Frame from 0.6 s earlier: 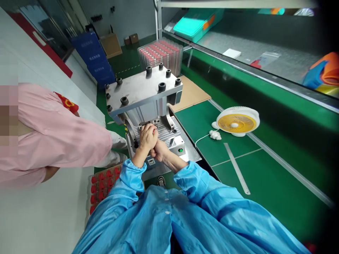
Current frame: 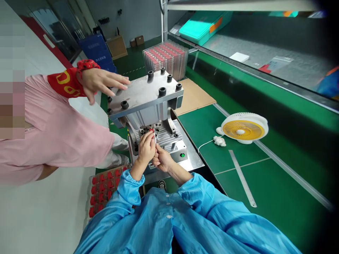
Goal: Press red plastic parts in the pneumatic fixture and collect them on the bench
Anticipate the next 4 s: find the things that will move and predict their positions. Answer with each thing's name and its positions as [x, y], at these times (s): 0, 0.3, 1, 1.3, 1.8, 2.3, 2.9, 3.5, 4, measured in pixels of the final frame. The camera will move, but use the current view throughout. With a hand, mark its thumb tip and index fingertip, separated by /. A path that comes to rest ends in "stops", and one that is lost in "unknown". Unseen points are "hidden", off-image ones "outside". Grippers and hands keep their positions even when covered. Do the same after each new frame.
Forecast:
right hand: [154, 142]/[157, 152] [152, 143]/[154, 150] [152, 136]/[154, 144] [153, 134]/[154, 145] [152, 133]/[154, 144] [152, 137]/[153, 146] [152, 141]/[154, 150] [152, 145]/[155, 154] [156, 139]/[158, 146]

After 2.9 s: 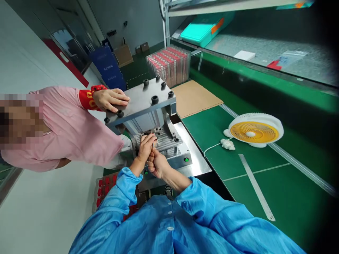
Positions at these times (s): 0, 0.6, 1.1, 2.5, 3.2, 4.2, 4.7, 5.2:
silver hex key: hidden [156, 145] [157, 138] hidden [157, 147] [159, 136] stops
left hand: [154, 137]/[157, 135] [156, 140]/[159, 136] [154, 139]/[151, 130] [158, 140]/[160, 134] [161, 142]/[161, 135] [155, 144]/[160, 140] [155, 140]/[156, 134] [153, 139]/[154, 134]
right hand: [152, 141]/[154, 150] [152, 145]/[156, 154] [157, 140]/[158, 146] [155, 142]/[156, 150] [158, 147]/[161, 159] [158, 137]/[162, 146] [159, 138]/[158, 145] [156, 138]/[157, 145]

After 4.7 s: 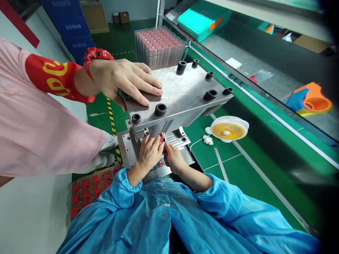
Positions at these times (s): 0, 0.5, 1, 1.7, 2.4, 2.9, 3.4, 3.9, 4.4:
silver hex key: [165, 139] [164, 140] [161, 139] [161, 137] [170, 143] [227, 209] [223, 164] [225, 157] [225, 157]
steel ruler: [222, 167] [222, 167] [222, 167] [222, 167] [222, 167] [222, 167] [222, 167] [240, 168] [265, 203]
left hand: [162, 143]/[162, 136] [160, 143]/[161, 137] [159, 141]/[162, 134] [158, 140]/[159, 135] [158, 141]/[159, 135] [155, 142]/[158, 135] [176, 158]/[181, 150] [231, 175]/[223, 168] [243, 181]/[236, 178]
right hand: [165, 141]/[165, 149] [163, 140]/[164, 149] [159, 141]/[155, 150] [158, 140]/[159, 150] [170, 151]/[176, 157] [220, 194]/[219, 195] [226, 175]/[226, 173] [233, 181]/[228, 178] [245, 213]/[244, 212]

